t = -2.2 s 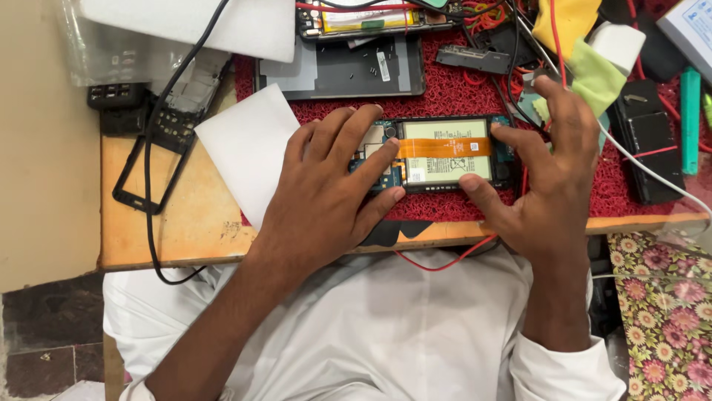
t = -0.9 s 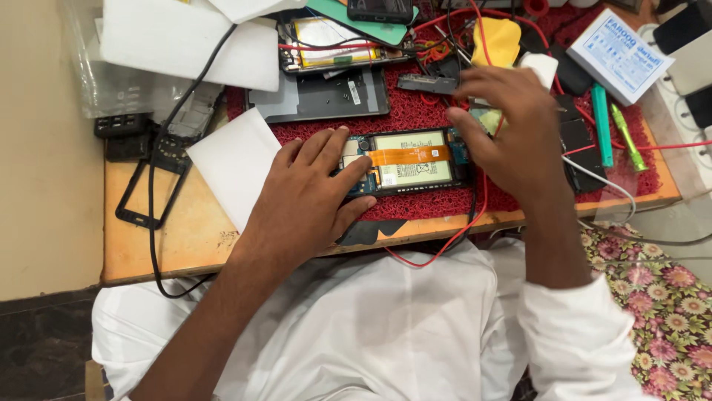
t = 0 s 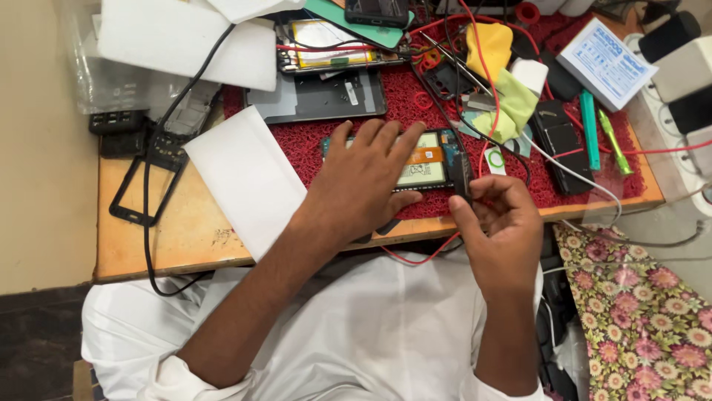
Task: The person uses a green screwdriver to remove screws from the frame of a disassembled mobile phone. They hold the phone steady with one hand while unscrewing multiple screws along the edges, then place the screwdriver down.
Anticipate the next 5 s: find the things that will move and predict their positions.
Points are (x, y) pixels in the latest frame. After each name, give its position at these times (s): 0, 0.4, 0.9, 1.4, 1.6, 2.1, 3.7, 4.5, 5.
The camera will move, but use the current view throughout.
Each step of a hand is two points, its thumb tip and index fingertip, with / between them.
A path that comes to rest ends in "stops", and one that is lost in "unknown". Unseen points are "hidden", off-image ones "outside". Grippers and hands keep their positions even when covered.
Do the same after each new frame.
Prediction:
disassembled phone with orange ribbon cable: (395, 164) (390, 170) (384, 169) (388, 163) (391, 160) (386, 160) (376, 174) (369, 177) (368, 176)
small black phone speaker cover: (461, 176) (450, 155) (447, 154) (450, 150) (451, 145) (443, 140) (431, 156) (424, 154) (420, 152)
green screwdriver: (613, 140) (613, 140) (613, 140) (613, 140) (613, 140) (613, 140) hidden (305, 85) (361, 61)
left hand: (420, 198)/(420, 121) (417, 208)/(415, 128) (438, 206)/(443, 140) (446, 193)/(446, 155) (437, 190)/(449, 161) (432, 186)/(450, 158) (418, 201)/(438, 179) (416, 201)/(420, 185) (412, 204)/(425, 182)
right hand: (451, 200)/(469, 186) (445, 171)/(459, 154) (456, 173)/(451, 150) (464, 182)/(458, 155) (466, 183)/(463, 167) (449, 202)/(457, 179) (573, 84)/(568, 77) (319, 100)/(326, 93) (360, 85)/(365, 73)

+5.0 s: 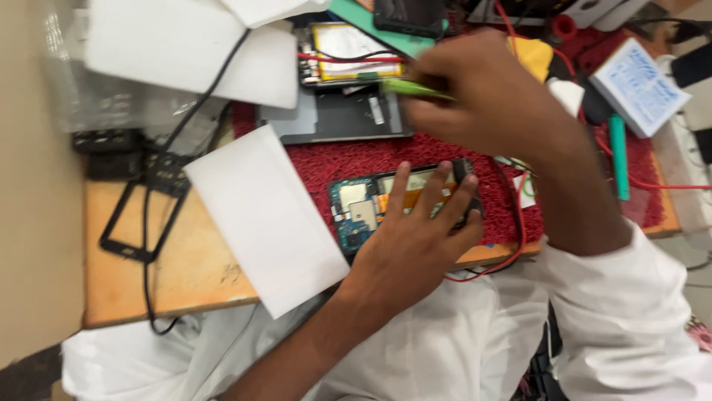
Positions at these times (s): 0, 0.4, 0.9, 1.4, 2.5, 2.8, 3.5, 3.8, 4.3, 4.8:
green screwdriver: (421, 90) (485, 148) (487, 148) (478, 150) (484, 157) (478, 158) (556, 103) (539, 103) (527, 101) (525, 98)
left hand: (453, 240)/(468, 217) (455, 234)/(464, 210) (460, 233)/(465, 207) (456, 234)/(460, 211) (453, 232)/(464, 203) (454, 231)/(466, 203) (452, 231)/(469, 195) stops
right hand: (409, 111)/(412, 96) (471, 165)/(473, 150) (472, 165)/(471, 148) (465, 162)/(467, 152) (474, 165)/(468, 152) (470, 173)/(467, 157) (537, 110)/(595, 48) (509, 128)/(571, 53) (496, 131)/(546, 62) (493, 129)/(540, 60)

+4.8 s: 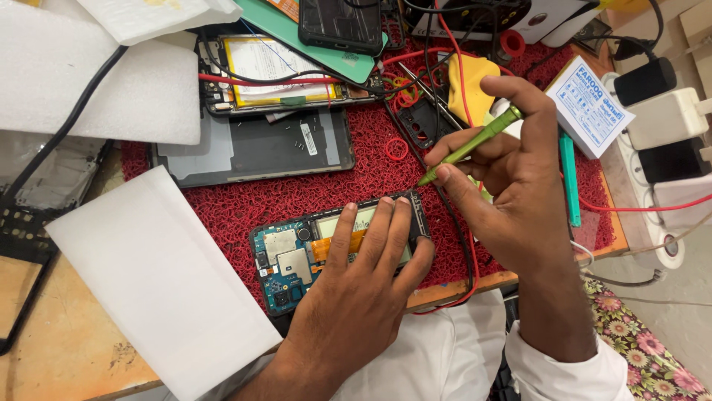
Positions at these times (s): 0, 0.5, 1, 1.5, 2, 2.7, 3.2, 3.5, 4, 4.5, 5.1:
green screwdriver: (471, 145) (467, 161) (491, 185) (488, 184) (482, 187) (479, 195) (471, 190) (464, 186) (463, 191) (469, 181) (453, 191)
right hand: (439, 170)/(488, 96) (430, 177)/(485, 112) (458, 193)/(525, 157) (452, 191)/(517, 158) (443, 196)/(506, 164) (442, 200)/(506, 174) (427, 188)/(483, 154) (418, 190)/(476, 159) (415, 184)/(486, 162) (419, 183)/(481, 158) (442, 198)/(468, 169)

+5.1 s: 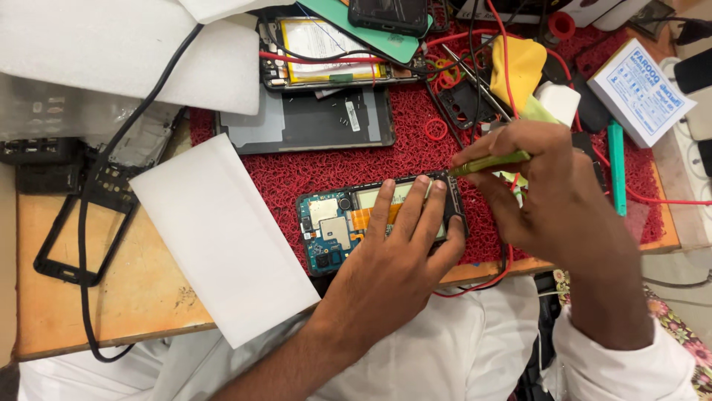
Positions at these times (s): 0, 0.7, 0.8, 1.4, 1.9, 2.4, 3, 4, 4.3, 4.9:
green screwdriver: (488, 163) (513, 56) (408, 72) (345, 102) (414, 101) (486, 162) (490, 167) (482, 167) (483, 167) (473, 156)
right hand: (477, 171)/(506, 138) (461, 97)/(475, 46) (402, 100)/(391, 79) (348, 121)/(357, 110) (409, 127)/(417, 130) (460, 167)/(462, 176) (461, 174)/(458, 172) (457, 171)/(460, 173) (458, 169)/(459, 173) (460, 174)/(469, 164)

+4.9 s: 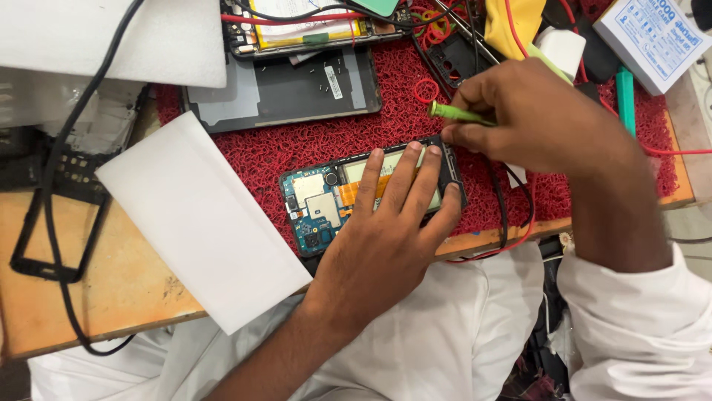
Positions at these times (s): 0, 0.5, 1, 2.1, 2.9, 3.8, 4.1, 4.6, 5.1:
small black phone speaker cover: (451, 170) (447, 173) (449, 180) (460, 184) (448, 173) (449, 174) (450, 171) (455, 174) (454, 181)
green screwdriver: (465, 116) (453, 134) (455, 133) (558, 103) (534, 111) (543, 116) (527, 112) (523, 95) (516, 94)
left hand: (427, 230)/(446, 188) (431, 236)/(448, 191) (434, 234)/(453, 193) (437, 237)/(454, 185) (434, 233)/(446, 182) (431, 233)/(447, 186) (433, 238)/(449, 184) (440, 237)/(454, 183) (439, 242)/(452, 193)
right hand: (453, 137)/(462, 126) (455, 143)/(455, 132) (453, 142)/(459, 139) (542, 109)/(625, 41) (498, 130)/(580, 61) (502, 134)/(592, 75) (486, 128)/(567, 62) (470, 120)/(535, 63) (478, 118)/(535, 68)

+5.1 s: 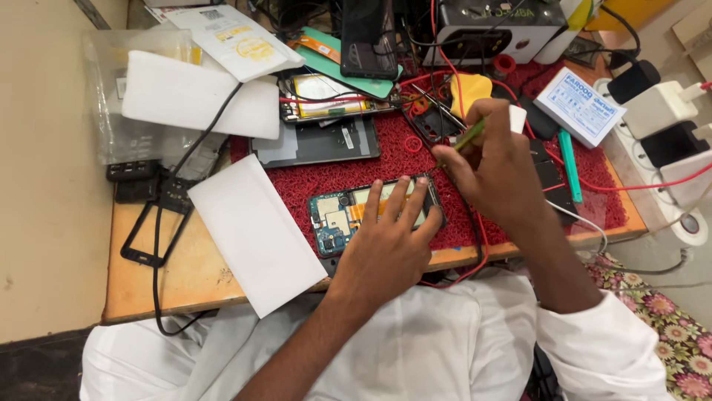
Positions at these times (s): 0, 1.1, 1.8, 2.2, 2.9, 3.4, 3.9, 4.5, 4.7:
green screwdriver: (467, 137) (452, 148) (371, 118) (348, 129) (459, 180) (461, 177) (469, 181) (460, 186) (461, 189)
right hand: (445, 154)/(476, 120) (448, 162)/(459, 130) (367, 130)/(370, 124) (346, 140)/(350, 128) (443, 192)/(444, 191) stops

